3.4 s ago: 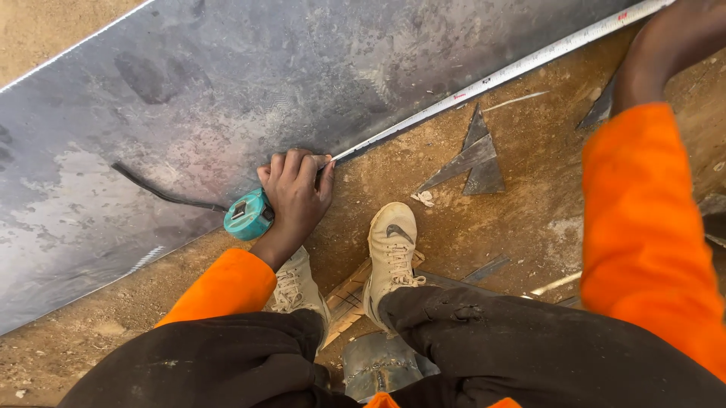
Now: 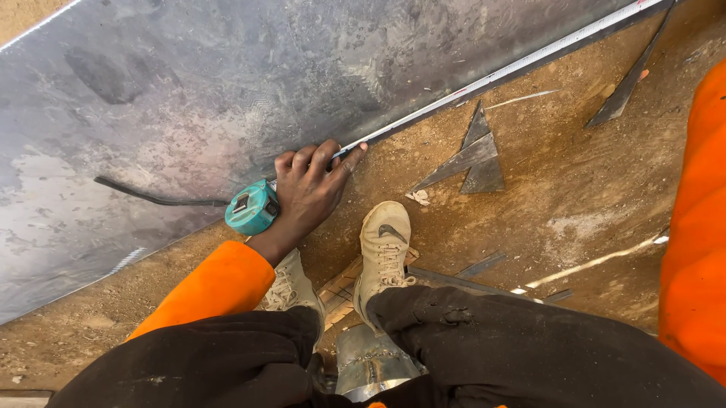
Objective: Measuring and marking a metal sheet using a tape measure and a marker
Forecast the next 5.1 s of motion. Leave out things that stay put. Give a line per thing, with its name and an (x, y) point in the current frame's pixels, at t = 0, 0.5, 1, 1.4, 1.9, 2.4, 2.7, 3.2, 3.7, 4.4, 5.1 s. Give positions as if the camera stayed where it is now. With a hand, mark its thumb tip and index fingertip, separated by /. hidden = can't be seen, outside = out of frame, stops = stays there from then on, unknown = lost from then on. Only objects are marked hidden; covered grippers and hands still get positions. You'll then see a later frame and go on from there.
red and white marker: hidden hidden hidden (412, 190) (397, 175) (393, 174) (394, 173) (395, 174) (410, 176) (400, 245) (425, 282)
left hand: (337, 159)/(361, 151) (341, 159)/(353, 152) (336, 163)/(350, 153) (328, 160)/(343, 158) (326, 162)/(342, 159) (328, 160)/(345, 153) (328, 160)/(346, 153) (329, 161)/(347, 154) (335, 163)/(354, 154) (353, 144)/(338, 140) (300, 174)/(309, 166)

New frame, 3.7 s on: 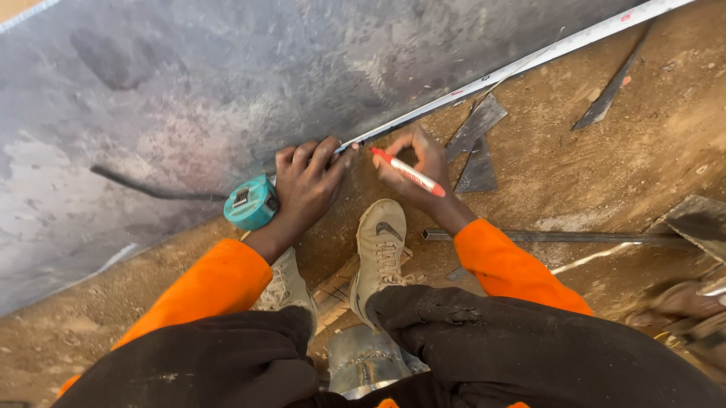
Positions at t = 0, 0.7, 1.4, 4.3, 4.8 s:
teal tape measure: (251, 203) (252, 192) (261, 193) hidden hidden
red and white marker: (408, 172) (396, 240) (421, 276) hidden hidden
left hand: (337, 158)/(355, 150) (353, 141)/(339, 137) (303, 168)/(312, 161) unknown
right hand: (378, 163)/(392, 161) (372, 235)/(380, 221) (404, 269)/(414, 256) outside outside

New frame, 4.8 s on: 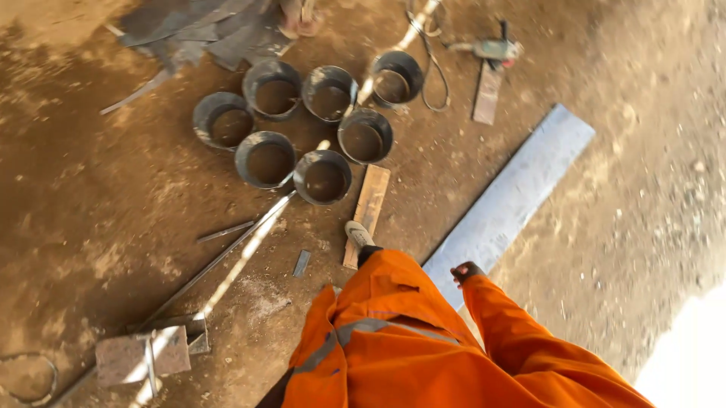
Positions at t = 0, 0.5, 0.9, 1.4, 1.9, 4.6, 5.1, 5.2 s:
red and white marker: hidden hidden hidden hidden hidden (232, 217) (258, 224) (244, 229)
long square metal bar: (172, 299) (172, 299) (172, 299) (172, 299) (172, 299) (172, 299) (234, 239) (223, 239)
right hand: (448, 268)/(452, 269) (437, 241)/(442, 242) (430, 205)/(435, 206) (400, 184)/(408, 185) (394, 197)/(399, 194) (234, 218)/(230, 220) (252, 225)/(250, 220) (238, 233)/(239, 229)

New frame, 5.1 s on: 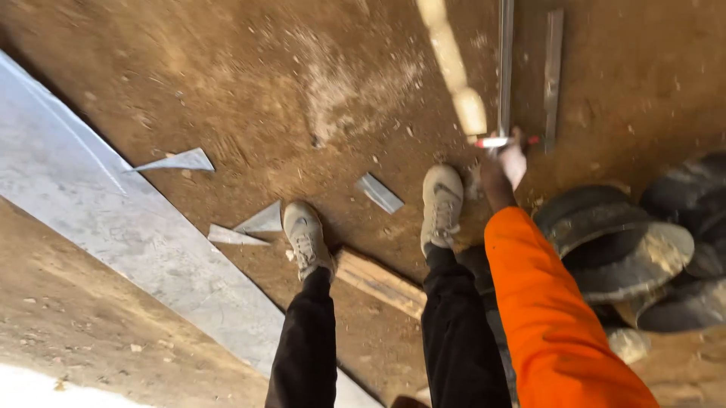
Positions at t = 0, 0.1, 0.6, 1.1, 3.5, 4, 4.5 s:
red and white marker: (499, 142) (521, 141) (655, 170) outside (662, 339) (512, 377) (434, 367)
long square metal bar: (506, 62) (556, 68) hidden hidden outside outside hidden
right hand: (508, 129)/(519, 129) (524, 123)/(528, 126) (661, 145)/(688, 126) outside (670, 327)/(671, 323) (475, 388)/(504, 372) (417, 364)/(436, 365)

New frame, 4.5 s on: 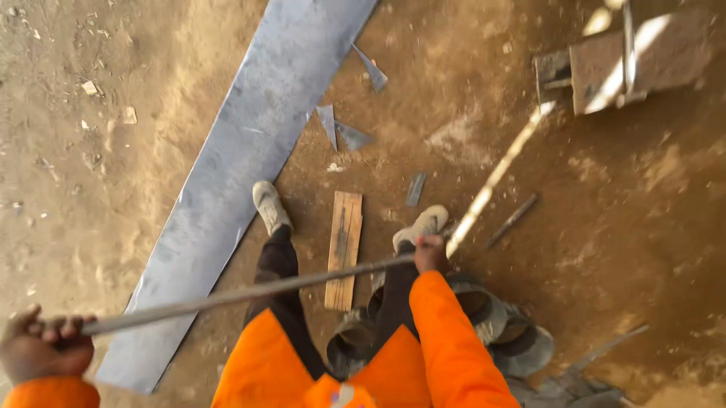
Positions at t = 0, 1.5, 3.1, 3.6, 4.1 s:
red and white marker: (429, 241) (320, 162) (295, 157) (288, 158) (269, 147)
long square metal bar: (244, 295) (247, 187) (274, 147) (260, 144) (242, 131)
left hand: (46, 314)/(40, 342) (228, 164)/(235, 172) unknown
right hand: (423, 235)/(428, 242) (312, 165)/(316, 164) (292, 161)/(294, 154) (287, 160)/(281, 151) (272, 155)/(264, 146)

